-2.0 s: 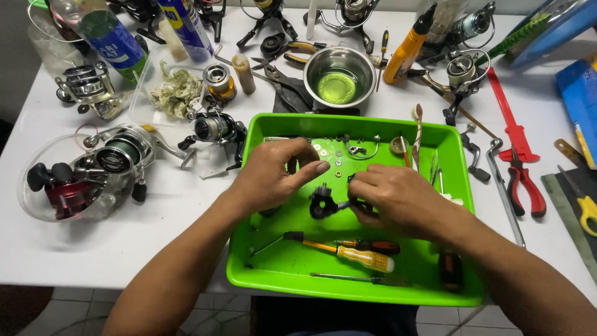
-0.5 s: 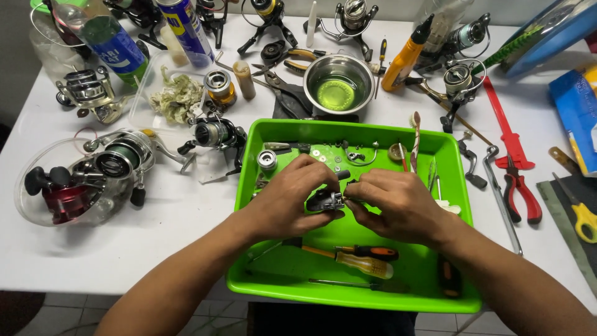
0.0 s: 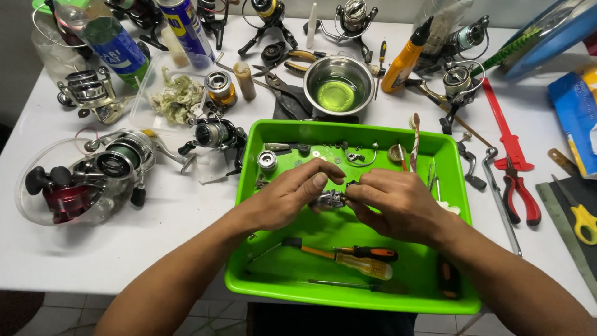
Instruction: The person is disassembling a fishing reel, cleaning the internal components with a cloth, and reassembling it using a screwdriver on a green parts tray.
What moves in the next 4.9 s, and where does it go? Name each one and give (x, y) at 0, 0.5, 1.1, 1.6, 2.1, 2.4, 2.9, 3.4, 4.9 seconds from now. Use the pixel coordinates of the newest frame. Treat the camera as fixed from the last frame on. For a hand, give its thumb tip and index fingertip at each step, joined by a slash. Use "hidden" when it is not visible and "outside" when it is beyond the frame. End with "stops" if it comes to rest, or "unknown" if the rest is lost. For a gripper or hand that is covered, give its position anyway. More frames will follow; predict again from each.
dark fishing reel body: (328, 199) (333, 204) (331, 191) (328, 188) (332, 188) (330, 190) (336, 184) (331, 197) (332, 198)
left hand: (326, 172)/(347, 173) (335, 223)/(341, 199) (342, 213)/(332, 183) (335, 209)/(322, 172) (336, 210)/(329, 169) (341, 210)/(339, 174) (329, 201)/(337, 176) (345, 217)/(348, 182) (348, 215)/(344, 183)
right hand: (351, 199)/(343, 195) (353, 197)/(339, 193) (361, 205)/(363, 202) (365, 239)/(361, 222) (364, 207)/(365, 202) (359, 199)/(351, 185) (355, 191)/(354, 188) (351, 195)/(352, 189) (354, 196)/(348, 190)

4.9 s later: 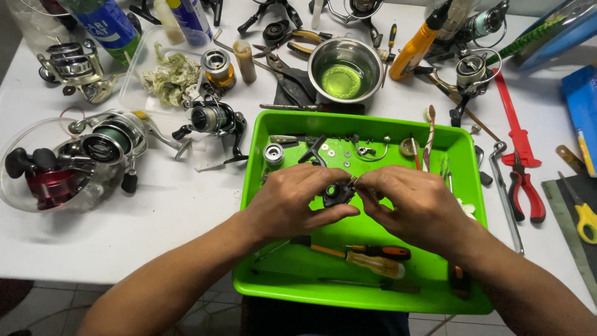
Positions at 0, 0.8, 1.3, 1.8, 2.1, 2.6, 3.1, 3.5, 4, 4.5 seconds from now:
left hand: (354, 210)/(352, 176) (351, 212)/(350, 177) (354, 211)/(350, 178) (353, 210)/(348, 177) (353, 208)/(349, 172) (346, 209)/(347, 163) (346, 211)/(342, 160) (345, 210)/(345, 171) (347, 219)/(346, 160) (352, 222)/(351, 173)
right hand: (361, 190)/(355, 184) (361, 194)/(352, 186) (362, 192)/(354, 186) (359, 190)/(354, 184) (363, 189)/(355, 181) (370, 193)/(370, 185) (363, 192)/(361, 188) (363, 192)/(362, 187) (362, 201)/(362, 197) (359, 211)/(356, 200)

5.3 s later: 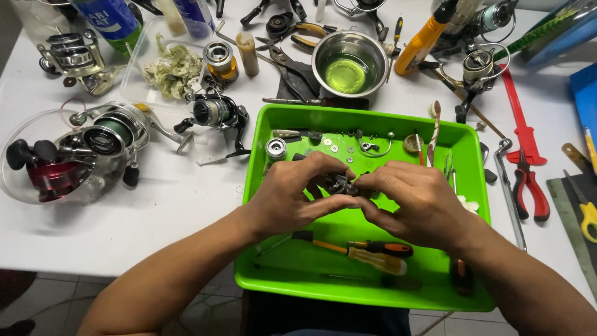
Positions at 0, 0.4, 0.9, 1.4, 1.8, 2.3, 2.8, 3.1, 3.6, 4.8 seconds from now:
dark fishing reel body: (340, 184) (353, 190) (357, 200) (357, 193) (347, 179) (345, 184) (343, 172) stops
black and orange screwdriver with brass collar: (383, 247) (383, 247) (383, 247) (383, 247) (383, 247) (376, 250) (377, 246) (388, 226) (419, 188) (443, 193)
left hand: (352, 201)/(346, 169) (342, 188)/(347, 181) (349, 216)/(357, 177) (349, 216)/(363, 160) (342, 209)/(352, 155) (347, 213)/(350, 156) (341, 198)/(339, 144) (341, 200)/(340, 145) (344, 202)/(341, 149) (345, 206)/(344, 151)
right hand: (356, 197)/(349, 187) (367, 187)/(357, 170) (375, 192)/(360, 182) (372, 184)/(356, 160) (382, 237)/(384, 222) (380, 254)/(375, 233) (373, 255)/(369, 232) (380, 230)/(373, 211) (404, 198)/(391, 172) (409, 212)/(393, 181)

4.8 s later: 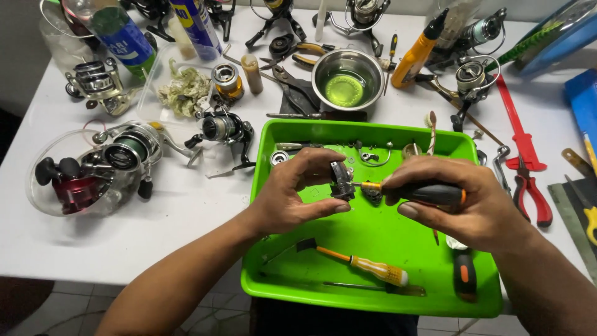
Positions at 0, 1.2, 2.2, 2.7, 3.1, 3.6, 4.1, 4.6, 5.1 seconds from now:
dark fishing reel body: (341, 181) (344, 191) (344, 197) stops
black and orange screwdriver with brass collar: (420, 193) (414, 198) (403, 239) (411, 236) (408, 238) (404, 246) (404, 253) (407, 248) (402, 247)
left hand: (345, 212)/(342, 160) (348, 223)/(347, 167) (353, 225)/(343, 172) (353, 227)/(342, 173) (353, 226)/(342, 173) (356, 223)/(339, 173) (356, 217)/(338, 176) stops
right hand: (403, 215)/(387, 186) (397, 208)/(388, 195) (382, 238)/(378, 220) (389, 237)/(387, 216) (386, 239)/(383, 217) (381, 242)/(382, 220) (379, 245)/(385, 223) (386, 237)/(391, 220) (381, 237)/(385, 225)

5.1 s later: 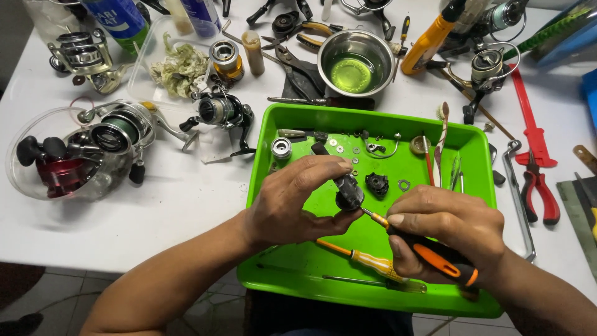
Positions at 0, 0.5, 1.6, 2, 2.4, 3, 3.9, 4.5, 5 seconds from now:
dark fishing reel body: (348, 192) (343, 187) (348, 188) (346, 189) (343, 190) (331, 188) (346, 205) (344, 192) (343, 185)
black and orange screwdriver with brass collar: (428, 252) (427, 251) (438, 245) (443, 239) (412, 210) (379, 206) (397, 177) (422, 184) (421, 222)
left hand: (359, 210)/(344, 168) (361, 206)/(337, 165) (353, 223)/(348, 160) (351, 225)/(344, 165) (351, 224)/(322, 175) (353, 217)/(320, 170) (364, 233)/(373, 202) (352, 212)/(358, 186) (347, 202)/(354, 172)
right hand: (391, 234)/(395, 221) (392, 229)/(396, 219) (404, 236)/(405, 213) (415, 245)/(410, 207) (376, 205)/(378, 180) (353, 215)/(349, 181) (376, 174)/(371, 159) (392, 178)/(388, 158) (380, 221)/(372, 199)

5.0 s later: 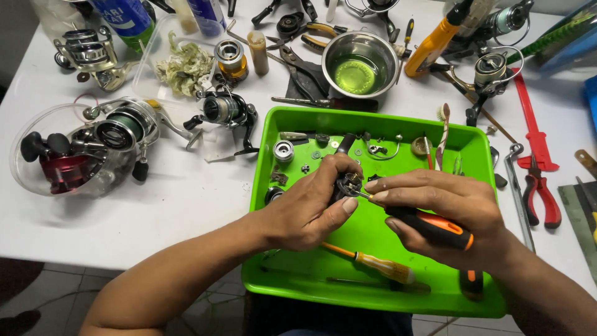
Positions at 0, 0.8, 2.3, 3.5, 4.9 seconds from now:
black and orange screwdriver with brass collar: (426, 223) (422, 230) (416, 226) (428, 215) (410, 242)
left hand: (352, 202)/(358, 173) (361, 206)/(360, 173) (357, 195)/(357, 172) (359, 194)/(369, 166) (357, 189)/(360, 179)
right hand: (385, 222)/(377, 199) (383, 217)/(379, 197) (383, 213)/(382, 192) (396, 207)/(390, 188) (378, 225)/(378, 205)

